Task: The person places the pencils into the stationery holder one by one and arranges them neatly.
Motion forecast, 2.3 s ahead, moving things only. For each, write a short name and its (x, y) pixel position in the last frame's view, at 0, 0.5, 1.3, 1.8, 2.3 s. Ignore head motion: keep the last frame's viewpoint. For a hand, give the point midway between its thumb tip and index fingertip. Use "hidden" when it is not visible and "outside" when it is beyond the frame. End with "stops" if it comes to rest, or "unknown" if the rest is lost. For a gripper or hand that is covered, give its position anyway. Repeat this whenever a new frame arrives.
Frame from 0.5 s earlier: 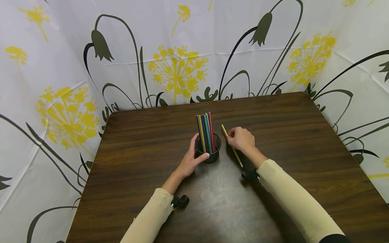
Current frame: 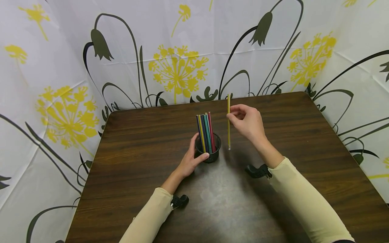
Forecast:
yellow pencil: (229, 122) (213, 127) (204, 139) (204, 137) (205, 136)
right hand: (220, 113) (207, 121) (197, 138) (197, 136) (197, 132)

